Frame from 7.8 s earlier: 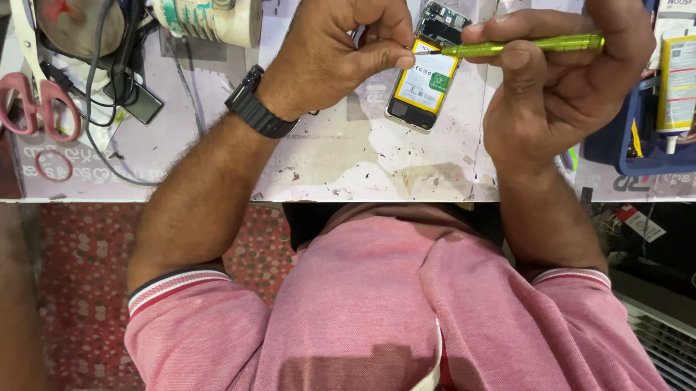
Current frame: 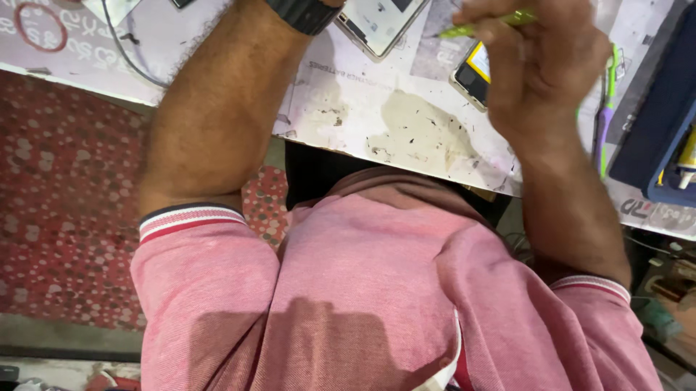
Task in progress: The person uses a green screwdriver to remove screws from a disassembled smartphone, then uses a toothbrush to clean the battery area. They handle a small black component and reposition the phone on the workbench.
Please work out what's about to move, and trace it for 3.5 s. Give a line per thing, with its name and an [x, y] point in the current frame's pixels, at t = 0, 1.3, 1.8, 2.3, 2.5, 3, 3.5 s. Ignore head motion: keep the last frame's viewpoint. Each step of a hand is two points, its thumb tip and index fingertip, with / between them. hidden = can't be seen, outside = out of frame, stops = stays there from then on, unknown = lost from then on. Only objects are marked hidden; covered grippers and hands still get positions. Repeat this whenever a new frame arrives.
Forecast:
green screwdriver: [489, 24] hidden outside outside outside outside outside

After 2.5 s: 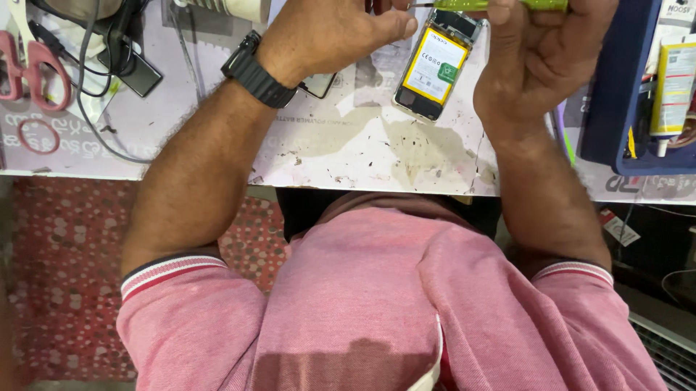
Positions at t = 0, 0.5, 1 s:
green screwdriver: [492, 3] [481, 5] [513, 7]
left hand: [411, 23]/[396, 15] [400, 11]/[391, 20] [407, 16]/[408, 15]
right hand: [503, 2]/outside [494, 1]/outside [530, 0]/outside

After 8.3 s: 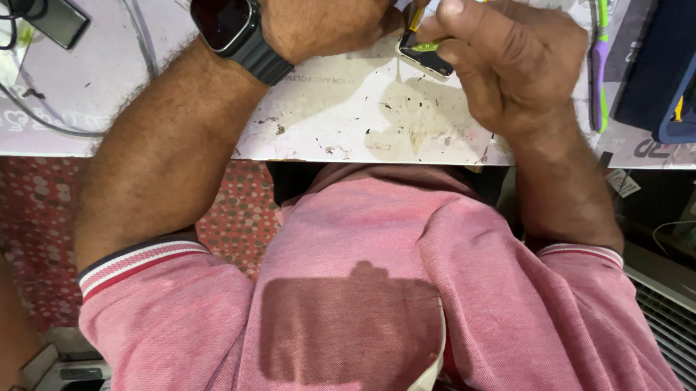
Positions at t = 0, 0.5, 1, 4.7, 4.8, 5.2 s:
green screwdriver: [430, 46] [427, 48] [427, 46] outside outside outside
opened smartphone with yellow-edged battery: hidden hidden [441, 7] outside stops
right hand: [427, 65]/[451, 10] [419, 60]/[445, 12] [441, 36]/[446, 10] outside outside outside

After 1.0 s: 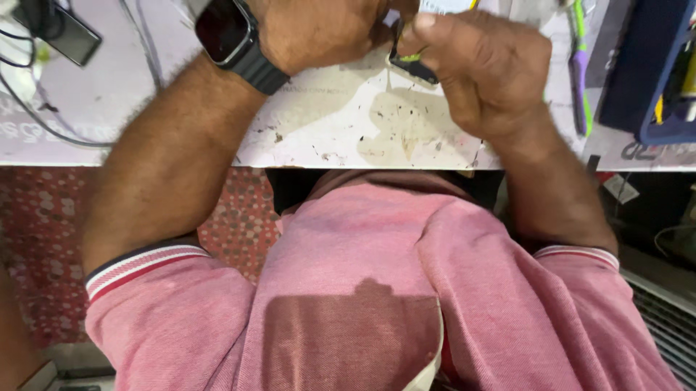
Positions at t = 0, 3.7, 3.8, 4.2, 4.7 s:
green screwdriver: [413, 56] outside outside outside outside
opened smartphone with yellow-edged battery: [426, 22] [440, 13] stops
right hand: [426, 48]/[428, 24] outside outside outside outside

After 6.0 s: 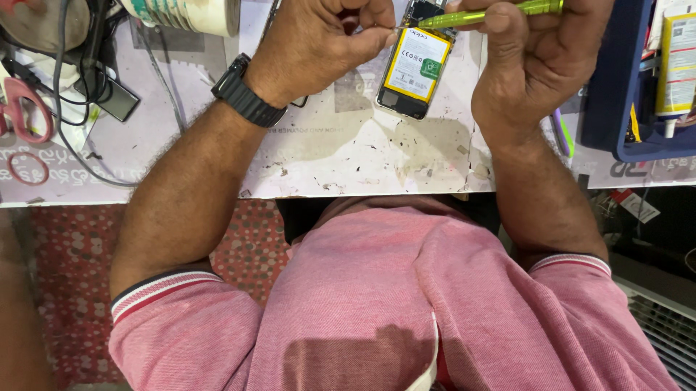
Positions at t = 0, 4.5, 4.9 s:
green screwdriver: [482, 15] [451, 105] [454, 105]
opened smartphone with yellow-edged battery: [419, 58] hidden [419, 75]
right hand: [498, 12]/outside [450, 117]/[463, 90] [453, 109]/[465, 88]

